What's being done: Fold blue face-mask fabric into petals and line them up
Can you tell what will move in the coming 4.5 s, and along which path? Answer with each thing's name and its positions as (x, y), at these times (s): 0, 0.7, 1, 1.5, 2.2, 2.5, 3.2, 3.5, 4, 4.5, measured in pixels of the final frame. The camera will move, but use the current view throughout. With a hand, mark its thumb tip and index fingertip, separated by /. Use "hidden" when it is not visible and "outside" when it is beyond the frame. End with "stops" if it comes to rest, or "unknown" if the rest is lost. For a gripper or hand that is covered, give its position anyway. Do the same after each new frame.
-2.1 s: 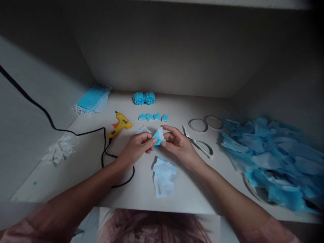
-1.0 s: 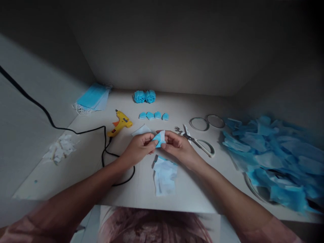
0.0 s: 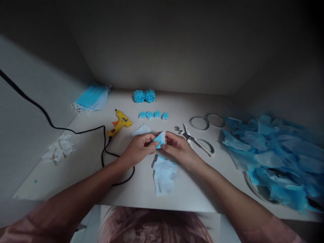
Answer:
right hand: (159, 146)/(154, 139) (162, 143)/(157, 132) (162, 143)/(158, 131) (163, 140)/(161, 135) (168, 140)/(160, 140) (168, 140)/(159, 141) (169, 136)/(163, 129) (163, 140)/(160, 131) (166, 140)/(163, 141) (168, 141)/(161, 141)

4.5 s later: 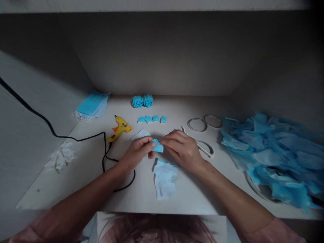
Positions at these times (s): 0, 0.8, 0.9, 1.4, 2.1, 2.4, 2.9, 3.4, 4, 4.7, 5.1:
right hand: (166, 144)/(159, 144) (162, 145)/(157, 133) (162, 144)/(158, 134) (163, 142)/(159, 136) (164, 144)/(158, 143) (165, 144)/(156, 143) (166, 139)/(160, 131) (161, 144)/(156, 135) (194, 125)/(189, 120) (182, 137)/(182, 137) (185, 135)/(182, 135)

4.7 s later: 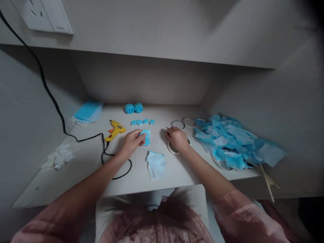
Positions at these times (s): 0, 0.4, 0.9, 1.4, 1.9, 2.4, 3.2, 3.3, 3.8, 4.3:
folded blue mask-fabric petal: (145, 138) (146, 137) (147, 136) (149, 137) (149, 138) (149, 137) (152, 140) (152, 138) stops
left hand: (147, 134)/(143, 140) (147, 134)/(143, 140) (148, 134)/(145, 140) (150, 137)/(146, 143) (150, 138)/(146, 143) (150, 137)/(147, 142) (152, 139)/(148, 146) (151, 137)/(149, 145) (149, 136)/(147, 141) (146, 132)/(148, 141)
right hand: (168, 134)/(167, 134) (170, 132)/(168, 133) (172, 130)/(170, 131) (159, 133)/(154, 132) (157, 138)/(152, 136) (155, 139)/(151, 138) (154, 139)/(149, 131) stops

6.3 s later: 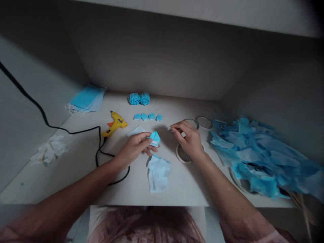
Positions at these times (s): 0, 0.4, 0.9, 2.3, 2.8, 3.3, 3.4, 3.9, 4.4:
left hand: (155, 140)/(156, 140) (156, 142)/(158, 145) (156, 142)/(158, 146) (155, 141)/(156, 143) (155, 144)/(153, 146) (156, 144)/(152, 146) (155, 143)/(152, 145) (155, 143)/(151, 146) (156, 142)/(153, 145)
right hand: (173, 129)/(170, 130) (167, 140)/(162, 139) (165, 141)/(160, 140) (157, 144)/(155, 129) (162, 138)/(157, 130) (163, 137)/(159, 131) (163, 136)/(160, 134) (160, 139)/(157, 137) (162, 136)/(161, 142)

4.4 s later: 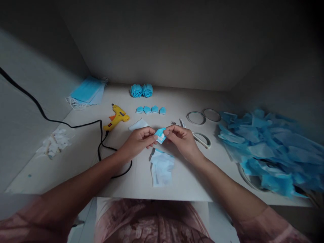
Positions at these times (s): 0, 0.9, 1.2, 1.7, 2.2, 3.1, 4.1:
folded blue mask-fabric petal: (160, 136) (157, 132) (158, 131) (167, 122) (173, 118) (161, 136) (161, 132)
left hand: (159, 137)/(156, 139) (155, 134)/(151, 137) (156, 133)/(152, 135) (142, 117)/(144, 122) (138, 116)/(141, 119) (158, 138)/(152, 142) (157, 137)/(152, 141)
right hand: (165, 130)/(165, 136) (162, 135)/(161, 136) (162, 134)/(160, 137) (169, 126)/(169, 131) (175, 122)/(172, 128) (163, 133)/(162, 134) (169, 126)/(164, 124)

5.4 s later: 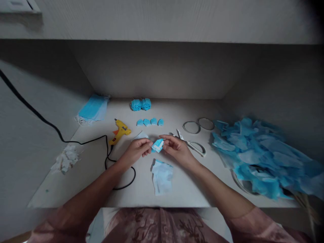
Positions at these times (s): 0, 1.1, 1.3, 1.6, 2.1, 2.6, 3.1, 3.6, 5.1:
folded blue mask-fabric petal: (158, 145) (172, 126) stops
white-handled scissors: (189, 144) (189, 144) (189, 144) (189, 144) (184, 144) (192, 146) (181, 150) (184, 149) (190, 157)
small white fabric rectangle: (141, 136) (141, 136) (141, 136) (141, 136) (141, 136) (141, 136) (141, 136) (141, 136) (154, 135)
left hand: (153, 143)/(152, 148) (144, 136)/(148, 139) (143, 135)/(146, 137) (136, 130)/(140, 132) (137, 130)/(140, 132) (136, 129)/(139, 132) (148, 140)/(150, 142) (140, 134)/(142, 135) (140, 129)/(151, 135)
right hand: (163, 146)/(159, 138) (177, 123)/(172, 123) (179, 123)/(173, 118) (183, 127)/(179, 127) (186, 152)/(183, 137) (193, 151)/(190, 134) (186, 152)/(181, 134) (189, 154)/(183, 140) (161, 141)/(161, 141)

